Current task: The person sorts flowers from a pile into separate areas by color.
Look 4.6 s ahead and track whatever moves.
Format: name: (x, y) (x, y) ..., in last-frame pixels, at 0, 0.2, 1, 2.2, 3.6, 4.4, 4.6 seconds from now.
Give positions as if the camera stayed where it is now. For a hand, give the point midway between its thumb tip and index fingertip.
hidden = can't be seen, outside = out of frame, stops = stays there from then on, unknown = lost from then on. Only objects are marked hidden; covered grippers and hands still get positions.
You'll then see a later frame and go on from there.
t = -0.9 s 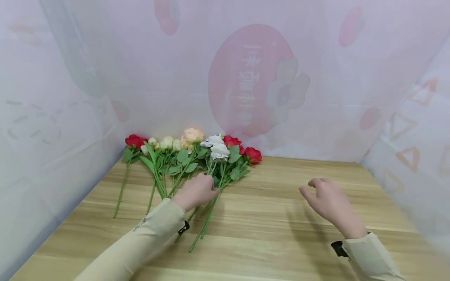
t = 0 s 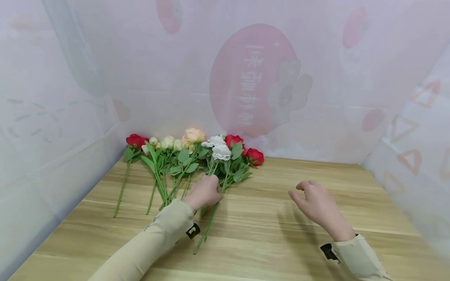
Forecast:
red rose: (227, 175) (231, 173) (265, 167) (307, 176) (378, 192) (365, 192) (359, 191)
left hand: (212, 196) (220, 196) (257, 203) (224, 200) (207, 201) (206, 204) (209, 206)
right hand: (286, 190) (283, 190) (259, 188) (301, 190) (383, 208) unknown

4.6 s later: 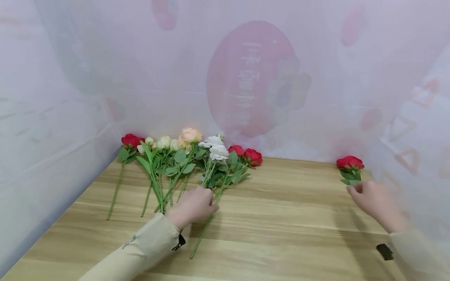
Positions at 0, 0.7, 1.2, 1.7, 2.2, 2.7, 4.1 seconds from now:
red rose: (221, 190) (222, 190) (223, 186) (233, 180) (248, 168) (261, 168) (308, 158)
left hand: (206, 207) (207, 207) (209, 204) (222, 200) (244, 194) (257, 205) (230, 211)
right hand: (346, 192) (280, 188) (276, 190) (275, 190) (265, 190) (257, 192) (302, 179)

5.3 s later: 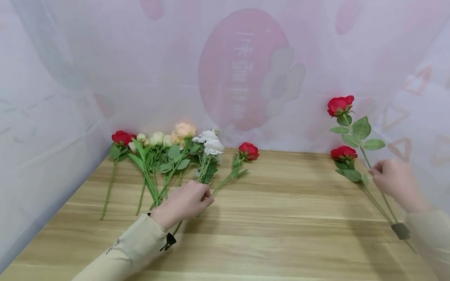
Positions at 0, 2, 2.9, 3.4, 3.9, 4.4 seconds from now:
red rose: (366, 156) (354, 186) stops
short-stemmed red rose: (229, 176) (229, 176) (229, 176) (229, 178) (234, 174) (248, 164)
left hand: (206, 199) (203, 203) (206, 196) (207, 190) (207, 192) (223, 190)
right hand: (363, 174) (357, 180) (281, 186) (268, 188) stops

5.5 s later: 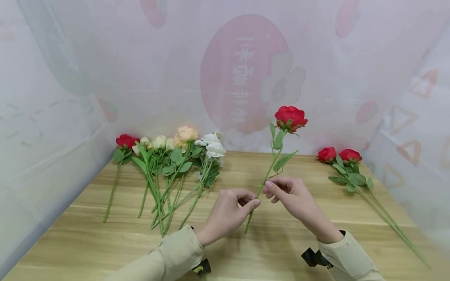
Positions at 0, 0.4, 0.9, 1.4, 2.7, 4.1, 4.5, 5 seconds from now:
short-stemmed red rose: (272, 165) (272, 167) (274, 167) (272, 172) (362, 171) (357, 178) stops
left hand: (253, 200) (253, 201) (254, 206) (256, 213) (197, 191) (187, 187) (189, 186) (190, 185)
right hand: (258, 185) (256, 187) (256, 188) (256, 193) (357, 184) (345, 183) (299, 182) (268, 183)

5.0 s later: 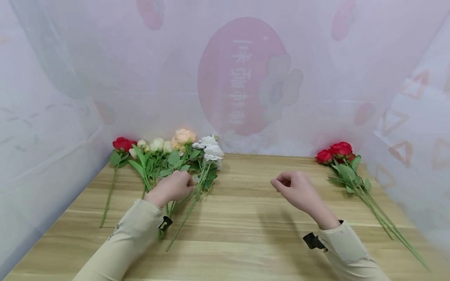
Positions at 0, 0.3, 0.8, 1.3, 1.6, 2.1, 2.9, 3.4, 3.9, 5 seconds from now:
white flower sprig: (202, 177) (202, 177) (202, 177) (202, 177) (202, 177) (201, 177) (207, 169) (236, 177) (249, 183) (257, 182)
left hand: (188, 189) (187, 189) (184, 190) (183, 191) (183, 193) (179, 190) (201, 176) (227, 192) (238, 206) (241, 209)
right hand: (267, 185) (265, 186) (266, 186) (266, 187) (265, 187) (264, 187) (261, 188) (244, 187) (242, 190) (247, 190)

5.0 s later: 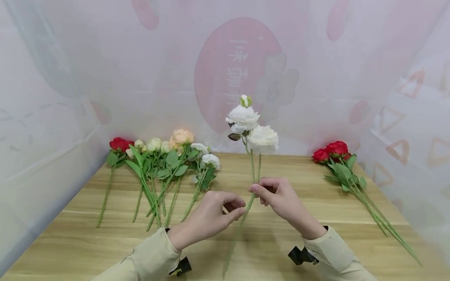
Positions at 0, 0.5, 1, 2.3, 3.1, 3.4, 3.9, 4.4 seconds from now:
white flower sprig: (256, 182) (289, 178) (312, 183) (310, 188) (304, 181) stops
left hand: (240, 209) (210, 203) (191, 202) (186, 206) (186, 210) (184, 212) stops
right hand: (245, 190) (279, 184) (303, 186) (306, 184) (255, 186) (254, 186) (251, 189) (250, 188)

